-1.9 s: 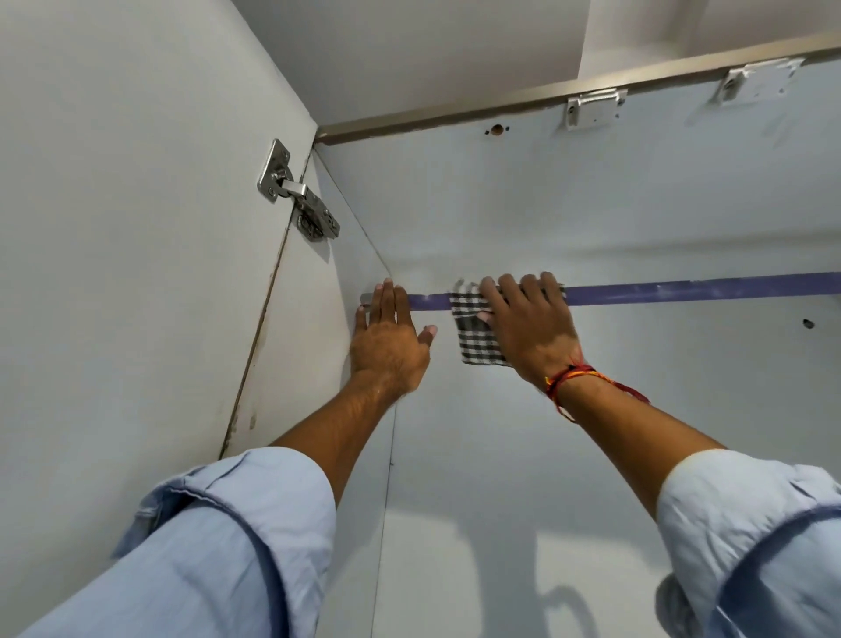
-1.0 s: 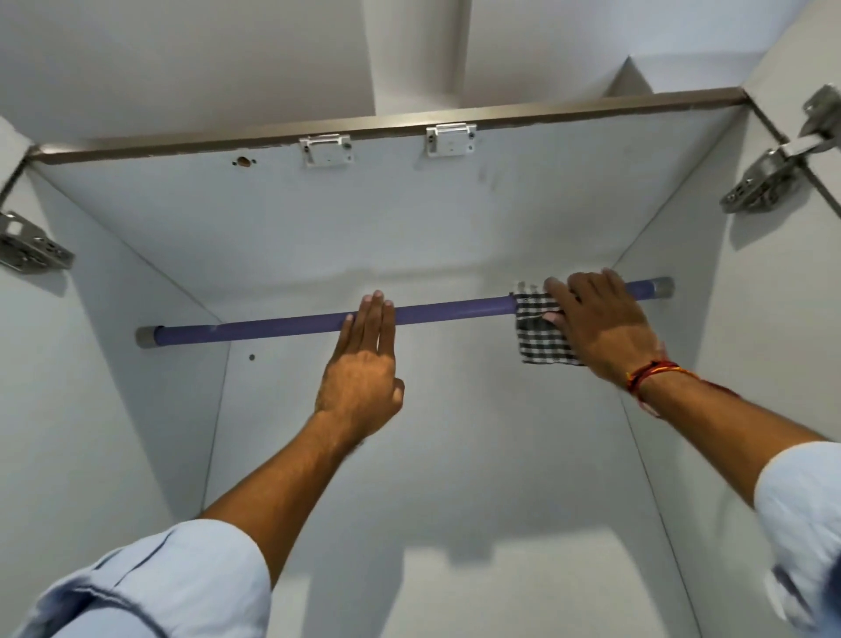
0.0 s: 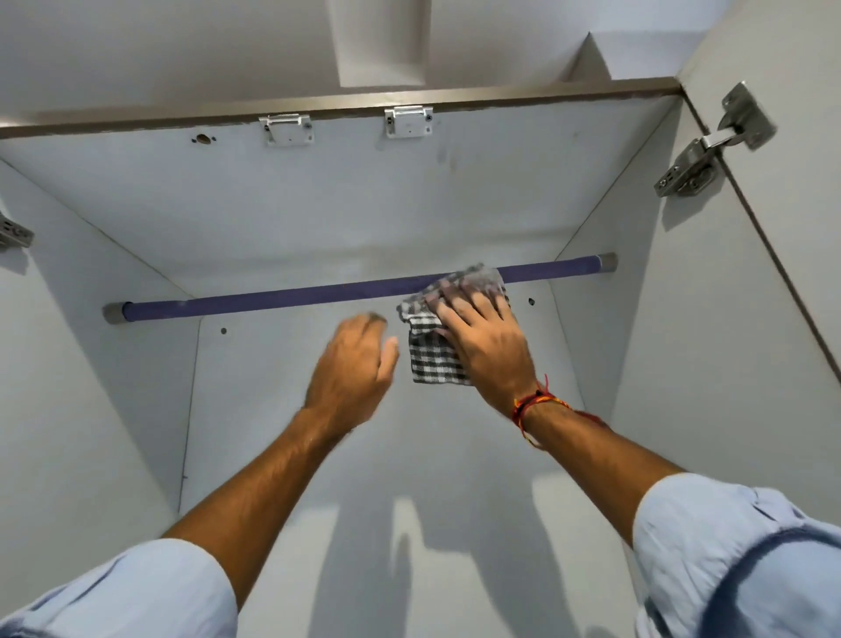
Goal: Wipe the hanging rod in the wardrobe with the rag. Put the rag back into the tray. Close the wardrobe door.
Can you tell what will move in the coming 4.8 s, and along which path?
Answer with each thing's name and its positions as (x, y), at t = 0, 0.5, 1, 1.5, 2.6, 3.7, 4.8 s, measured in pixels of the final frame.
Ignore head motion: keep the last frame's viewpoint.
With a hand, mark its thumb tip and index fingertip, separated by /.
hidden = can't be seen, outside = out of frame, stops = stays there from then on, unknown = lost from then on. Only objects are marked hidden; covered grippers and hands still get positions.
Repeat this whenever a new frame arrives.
checkered rag: (444, 326) outside hidden hidden hidden hidden hidden
wardrobe door with lock: (786, 171) (786, 171) (786, 171) (786, 171) (786, 171) (684, 636) outside
left hand: (396, 338)/(389, 331) outside unknown
right hand: (444, 325)/(441, 299) outside unknown

